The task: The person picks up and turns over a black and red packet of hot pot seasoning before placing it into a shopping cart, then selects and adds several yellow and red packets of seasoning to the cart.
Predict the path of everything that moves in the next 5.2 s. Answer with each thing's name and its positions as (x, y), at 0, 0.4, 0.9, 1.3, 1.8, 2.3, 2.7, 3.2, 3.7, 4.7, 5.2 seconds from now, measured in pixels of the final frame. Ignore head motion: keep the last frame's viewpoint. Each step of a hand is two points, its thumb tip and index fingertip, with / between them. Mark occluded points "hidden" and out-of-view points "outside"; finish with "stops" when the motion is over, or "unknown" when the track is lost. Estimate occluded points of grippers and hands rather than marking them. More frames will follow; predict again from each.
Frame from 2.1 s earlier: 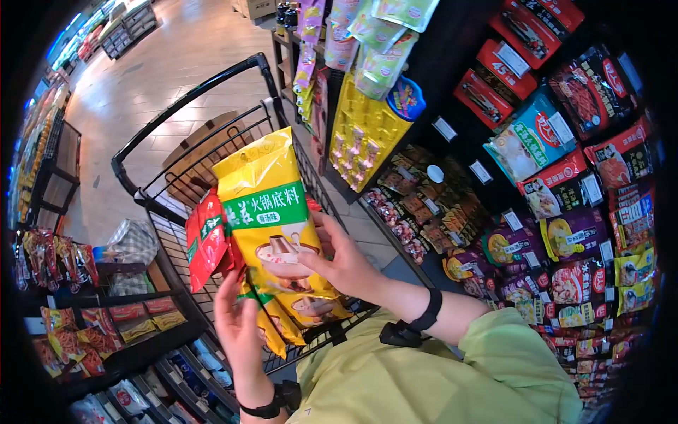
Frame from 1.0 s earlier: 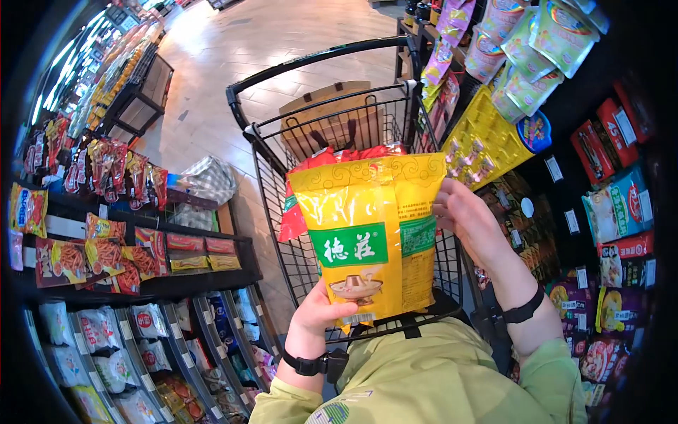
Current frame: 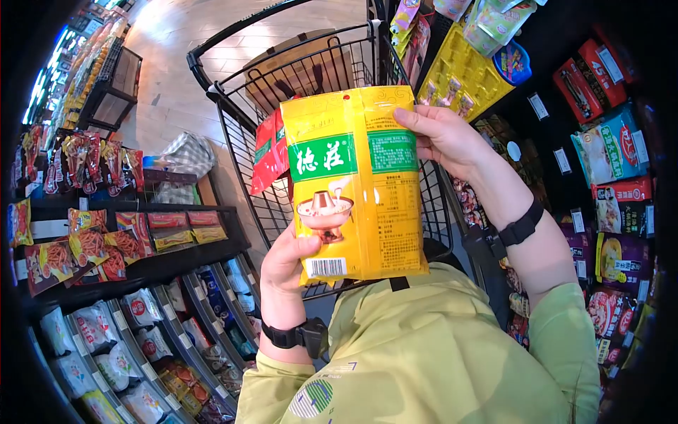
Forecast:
yellow hot pot seasoning packet: (355, 182) (335, 182) (329, 174) (313, 165) (310, 165) (302, 168) (260, 150) (324, 159) (331, 163) (336, 117) (325, 115)
yellow hot pot seasoning packet: (319, 255) (319, 255) (319, 255) (319, 255) (319, 255) (319, 255) (319, 255) (319, 255) (319, 255) (311, 235) (293, 242)
left hand: (317, 242)/(339, 201) (301, 228)/(319, 191) (306, 236)/(322, 195) (309, 257)/(311, 205) (309, 255)/(310, 196) (312, 231)/(305, 182) (318, 185)/(296, 158) (242, 204)/(282, 200) (249, 206)/(288, 196) (314, 231)/(287, 216) (295, 264)/(296, 236)
right hand: (397, 112)/(387, 119) (392, 187)/(376, 182) (390, 206)/(372, 177) (391, 222)/(367, 173) (391, 217)/(366, 169) (388, 199)/(370, 159) (363, 172)/(349, 182) (425, 140)/(405, 146) (428, 146)/(411, 153) (374, 120)/(368, 120) (381, 146)/(378, 141)

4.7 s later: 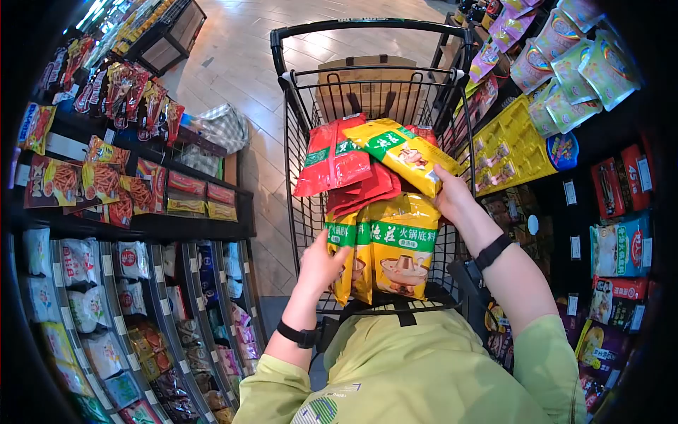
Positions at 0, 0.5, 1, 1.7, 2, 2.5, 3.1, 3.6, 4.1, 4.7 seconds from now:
yellow hot pot seasoning packet: (403, 152) (395, 171) stops
yellow hot pot seasoning packet: (340, 252) (331, 257) (322, 204) (336, 192) (404, 160) (407, 152) (410, 162) stops
yellow hot pot seasoning packet: (362, 260) (362, 260) (359, 258) (355, 256) (354, 256) (350, 255) (307, 219) (329, 212) (352, 217) (392, 176)
left hand: (348, 251)/(324, 228) (332, 280)/(336, 253) (338, 246)/(338, 207) (363, 231)/(355, 201) (354, 254)/(338, 230) (369, 266)/(339, 234) (333, 257)/(340, 209) (372, 254)/(373, 213) (280, 228)/(326, 213) (319, 222)/(336, 213)
right hand: (434, 166)/(428, 164) (442, 196)/(437, 188) (426, 212)/(412, 204) (417, 209)/(399, 197) (444, 171)/(436, 166) (443, 172)/(441, 179) (433, 217)/(423, 213) (423, 218)/(397, 209) (440, 211)/(410, 206) (453, 182)/(434, 174)

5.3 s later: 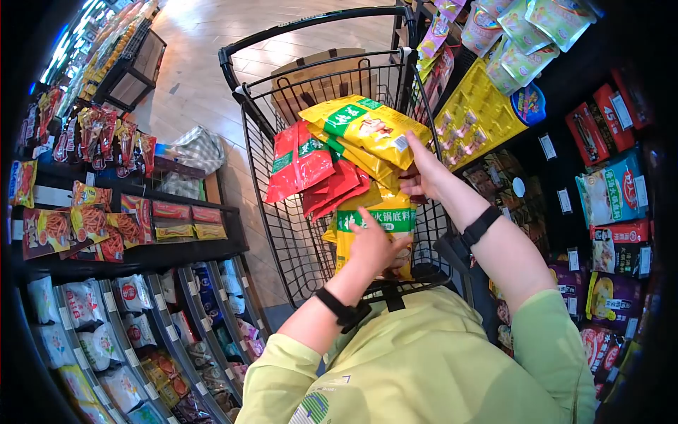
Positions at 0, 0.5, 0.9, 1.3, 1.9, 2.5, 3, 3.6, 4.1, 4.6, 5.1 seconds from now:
yellow hot pot seasoning packet: (366, 127) (381, 149) stops
yellow hot pot seasoning packet: (376, 231) (359, 241) (289, 223) (320, 201) (343, 168) (374, 123) (380, 131) stops
yellow hot pot seasoning packet: hidden (387, 241) (387, 241) (387, 241) (387, 241) (375, 239) (357, 248) (310, 204) (343, 210) (352, 215) (369, 123)
left hand: (409, 243)/(356, 209) (361, 252)/(349, 212) (283, 270)/(284, 223) (337, 235)/(335, 197) (350, 226)/(332, 186) (412, 252)/(360, 211) (366, 259)/(370, 219) (330, 234)/(323, 189) (245, 234)/(292, 199) (268, 241)/(306, 207) (325, 234)/(330, 214)
right hand: (404, 134)/(396, 158) (433, 185)/(423, 192) (412, 217)/(403, 215) (407, 212)/(380, 225) (424, 182)/(403, 183) (419, 125)/(405, 151) (456, 198)/(447, 204) (418, 208)/(384, 217) (437, 208)/(409, 223) (447, 210)/(417, 223) (417, 115)/(407, 119)

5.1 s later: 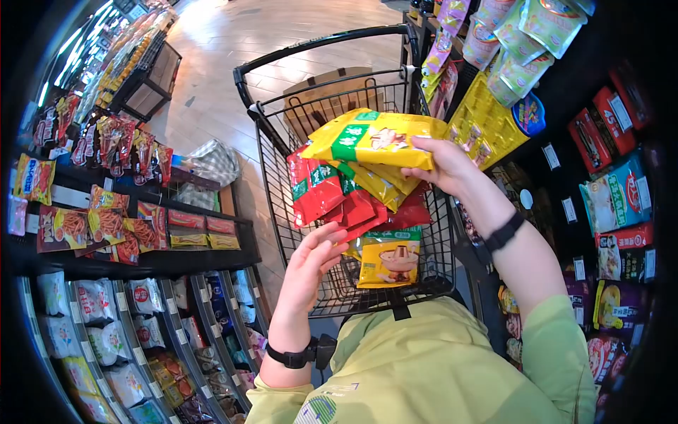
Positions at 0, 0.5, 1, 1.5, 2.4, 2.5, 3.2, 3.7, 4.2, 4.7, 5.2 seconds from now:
yellow hot pot seasoning packet: (373, 140) (374, 121) stops
yellow hot pot seasoning packet: (389, 258) (390, 258) (392, 259) (391, 259) (350, 209) (344, 211) (350, 225) (360, 117) (367, 115) (378, 113) (384, 113)
yellow hot pot seasoning packet: hidden (366, 246) (366, 246) (366, 246) (366, 246) (366, 246) (366, 246) (366, 246) (366, 246) (371, 253) (384, 247)
left hand: (328, 242)/(334, 224) (376, 266)/(368, 263) (382, 267)/(380, 269) (366, 264)/(371, 273) (312, 241)/(303, 202) (287, 239)/(297, 199) (283, 233)/(297, 208) (317, 237)/(316, 220) (326, 244)/(326, 235) (343, 248)/(329, 239) (361, 255)/(358, 257)
right hand: (414, 132)/(406, 136) (434, 150)/(443, 147) (472, 210)/(464, 205) (459, 219)/(451, 221) (425, 246)/(399, 199) (430, 245)/(400, 198) (440, 250)/(400, 213) (428, 125)/(398, 98) (412, 136)/(400, 104) (424, 140)/(419, 108) (455, 190)/(447, 175)

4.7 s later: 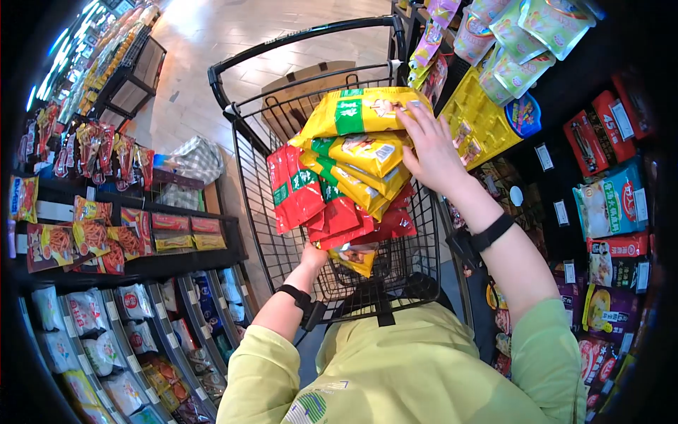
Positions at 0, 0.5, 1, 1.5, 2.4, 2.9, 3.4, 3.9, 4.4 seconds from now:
yellow hot pot seasoning packet: (354, 259) (365, 257) (347, 269) (354, 241) (295, 269) (299, 266) (367, 191) (438, 214) (550, 254)
left hand: (326, 251)/(312, 241) (344, 261)/(341, 262) (305, 322)/(311, 298) (317, 307)/(318, 273) (291, 272)/(306, 238) (268, 270)/(312, 233) (306, 253)/(296, 212) (381, 255)/(387, 235) (457, 264)/(461, 250)
right hand: (408, 147)/(404, 111) (441, 201)/(432, 185) (401, 254)/(380, 275) (404, 271)/(385, 234) (387, 264)/(358, 238) (397, 265)/(368, 240) (444, 221)/(429, 197) (499, 216)/(480, 181) (563, 241)/(557, 224)

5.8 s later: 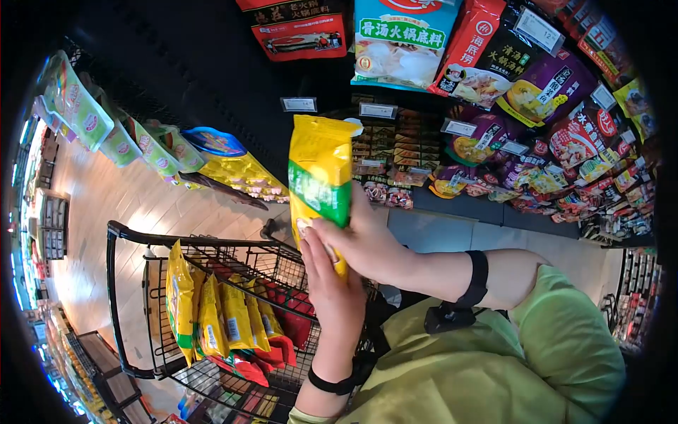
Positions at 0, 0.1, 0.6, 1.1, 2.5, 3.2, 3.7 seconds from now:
yellow hot pot seasoning packet: (321, 191) (291, 205) (296, 231) (297, 235) (320, 229) (323, 210) (328, 206)
left hand: (356, 263)/(309, 232) (338, 267)/(309, 239) (306, 314)/(296, 271) (302, 309)/(297, 275) (318, 287)/(313, 262) (321, 266)/(319, 244) (325, 257)/(320, 237)
right hand: (315, 222)/(329, 180) (304, 245)/(312, 190) (350, 219)/(333, 209) (349, 214)/(335, 208) (375, 117)/(373, 114) (374, 119)/(368, 118) unknown

